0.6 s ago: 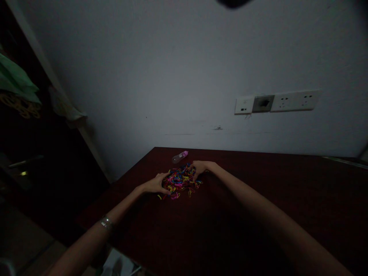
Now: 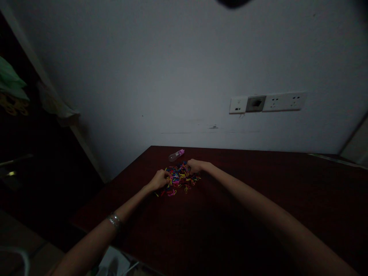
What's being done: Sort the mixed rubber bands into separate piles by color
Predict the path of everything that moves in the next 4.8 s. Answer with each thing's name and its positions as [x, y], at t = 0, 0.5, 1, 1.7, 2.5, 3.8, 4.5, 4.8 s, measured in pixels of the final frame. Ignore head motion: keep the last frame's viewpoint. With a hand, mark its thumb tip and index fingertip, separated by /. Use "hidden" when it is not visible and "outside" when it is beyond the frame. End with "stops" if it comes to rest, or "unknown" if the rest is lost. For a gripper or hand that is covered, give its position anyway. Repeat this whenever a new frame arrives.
pile of colorful rubber bands: [179, 178] [184, 176] [192, 181] [177, 182] [187, 179] [195, 187] stops
left hand: [169, 180]/[172, 178] [209, 177]/[212, 174] [234, 192]/[233, 187] [158, 167]/[161, 167] [168, 167]/[175, 169] unknown
right hand: [192, 174]/[188, 173] [222, 175]/[217, 174] [245, 188]/[235, 182] [188, 185]/[184, 184] [177, 196]/[176, 196] [221, 193]/[212, 192] [183, 172]/[180, 163] [183, 177]/[178, 170]

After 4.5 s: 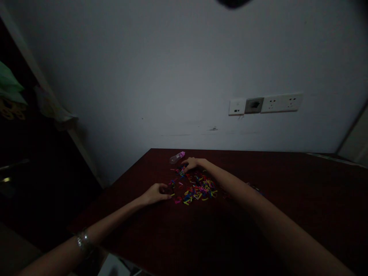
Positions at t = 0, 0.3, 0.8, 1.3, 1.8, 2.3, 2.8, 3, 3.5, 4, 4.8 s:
pile of colorful rubber bands: [194, 188] [197, 188] [199, 188] [221, 189] [208, 188] [210, 189] [227, 187] [228, 187] [228, 187] [215, 190] [226, 186]
left hand: [171, 197]/[169, 188] [179, 202]/[177, 188] [178, 198]/[182, 198] [213, 176]/[215, 176] [197, 197]/[195, 179] [200, 190]/[204, 187] [219, 173]/[221, 175] [212, 168]/[214, 173] [171, 175]/[174, 174] [171, 176]/[172, 172] [205, 175]/[209, 174]
right hand: [185, 174]/[182, 165] [185, 179]/[180, 172] [195, 176]/[191, 175] [237, 175]/[228, 172] [217, 191]/[202, 176] [216, 186]/[210, 183] [239, 176]/[234, 171] [237, 173]/[236, 172] [209, 181]/[204, 176] [206, 176]/[200, 174] [252, 209]/[241, 205]

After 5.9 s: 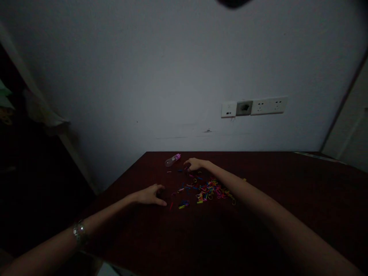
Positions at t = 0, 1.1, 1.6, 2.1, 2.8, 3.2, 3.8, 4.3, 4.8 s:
pile of colorful rubber bands: [210, 190] [221, 187] [222, 187] [223, 186] [226, 184] [225, 186] [228, 184] [220, 185] [220, 184]
left hand: [166, 205]/[165, 190] [193, 180]/[196, 179] [183, 169]/[184, 169] unknown
right hand: [189, 172]/[183, 166] [217, 171]/[211, 173] unknown

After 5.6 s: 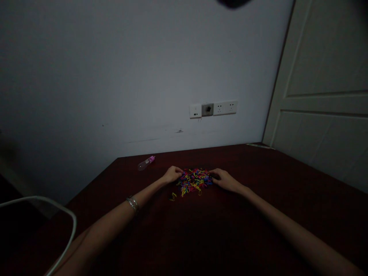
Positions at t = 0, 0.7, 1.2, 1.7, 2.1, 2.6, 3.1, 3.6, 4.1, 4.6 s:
small clear bottle with pink cap: [147, 163] [147, 163] [147, 163] [147, 163] [147, 163] [147, 163] [147, 163] [147, 163] [150, 159] [154, 156]
left hand: [180, 175]/[182, 174] [171, 190]/[169, 190] [177, 191]/[180, 192] [186, 196]/[185, 191] [182, 183]/[182, 182] [180, 169]/[181, 168] [180, 165]/[184, 165] [156, 158]/[158, 155] unknown
right hand: [213, 179]/[208, 174] [208, 173]/[204, 172] [210, 174]/[206, 173] [212, 184]/[207, 173] [209, 182]/[207, 172] [216, 175]/[215, 173] [220, 174]/[217, 174] stops

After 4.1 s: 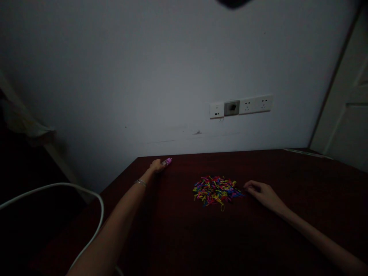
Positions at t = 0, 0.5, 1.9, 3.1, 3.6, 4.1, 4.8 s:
small clear bottle with pink cap: [168, 162] [171, 158] [235, 159] stops

